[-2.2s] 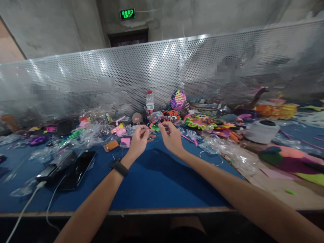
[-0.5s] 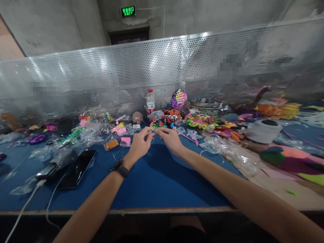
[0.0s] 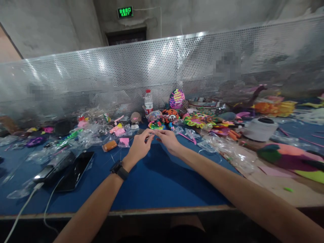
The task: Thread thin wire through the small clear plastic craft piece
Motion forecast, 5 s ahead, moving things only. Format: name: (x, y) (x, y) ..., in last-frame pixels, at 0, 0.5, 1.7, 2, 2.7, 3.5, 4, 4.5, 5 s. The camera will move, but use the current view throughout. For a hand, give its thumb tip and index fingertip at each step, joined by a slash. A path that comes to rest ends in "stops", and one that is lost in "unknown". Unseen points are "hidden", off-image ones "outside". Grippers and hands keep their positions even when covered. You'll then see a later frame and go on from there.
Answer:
left hand: (154, 136)/(156, 134) (149, 128)/(145, 129) (154, 134)/(151, 135) (151, 133)/(148, 135) (152, 135)/(153, 137) (150, 130)/(146, 130) (149, 130)/(145, 131) (149, 131)/(146, 131) (150, 132)/(149, 134)
right hand: (152, 131)/(152, 134) (154, 127)/(152, 129) (155, 124)/(158, 133) (155, 127)/(154, 129) (155, 129)/(151, 128) (153, 127)/(152, 131) (154, 127)/(152, 130) (153, 130)/(150, 132) (153, 130)/(151, 131)

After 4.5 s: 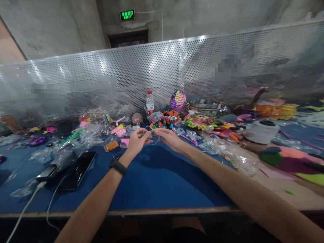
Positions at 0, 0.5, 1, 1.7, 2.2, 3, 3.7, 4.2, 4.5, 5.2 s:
left hand: (150, 131)/(148, 132) (152, 133)/(150, 134) (152, 130)/(146, 131) (153, 132)/(147, 133) (152, 135)/(151, 135) (154, 138)/(155, 138) (153, 134)/(149, 134) (148, 129)/(146, 135) (151, 131)/(145, 135) (155, 133)/(149, 138)

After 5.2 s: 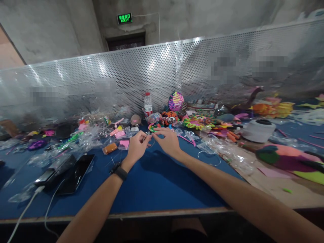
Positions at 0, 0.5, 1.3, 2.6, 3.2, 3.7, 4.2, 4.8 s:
left hand: (153, 135)/(148, 140) (145, 129)/(143, 135) (147, 130)/(145, 135) (153, 137)/(150, 142) (155, 139)/(152, 144) (155, 139)/(153, 143) (150, 133)/(144, 138) (147, 130)/(142, 137)

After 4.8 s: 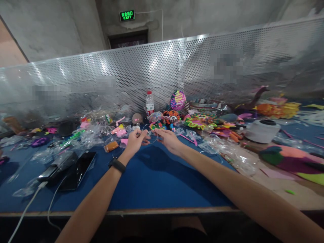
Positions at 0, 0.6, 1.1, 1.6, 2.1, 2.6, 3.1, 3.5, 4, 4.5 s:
left hand: (149, 129)/(143, 136) (147, 129)/(142, 135) (151, 130)/(145, 137) (148, 128)/(143, 133) (150, 129)/(145, 135) (154, 134)/(150, 139) (154, 136)/(152, 140) (150, 131)/(145, 137) (149, 129)/(144, 136) (151, 133)/(146, 139)

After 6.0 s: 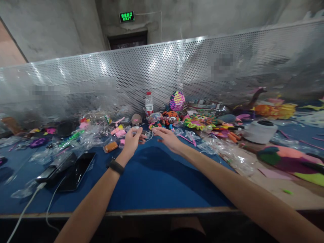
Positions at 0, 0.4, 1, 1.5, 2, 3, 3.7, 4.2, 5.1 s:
left hand: (144, 126)/(140, 133) (146, 130)/(141, 135) (150, 133)/(146, 138) (151, 134)/(146, 139) (146, 128)/(141, 134) (144, 126)/(139, 132) (147, 129)/(142, 135) (149, 132)/(144, 137) (147, 130)/(141, 135)

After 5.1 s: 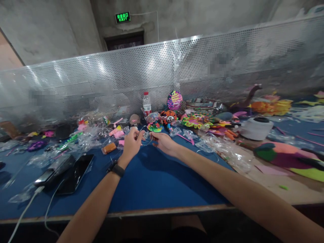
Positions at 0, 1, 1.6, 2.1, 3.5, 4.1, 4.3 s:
left hand: (145, 131)/(139, 136) (143, 128)/(139, 134) (141, 127)/(137, 134) (139, 125)/(136, 133) (149, 133)/(145, 138) (141, 127)/(138, 134) (140, 126)/(138, 133)

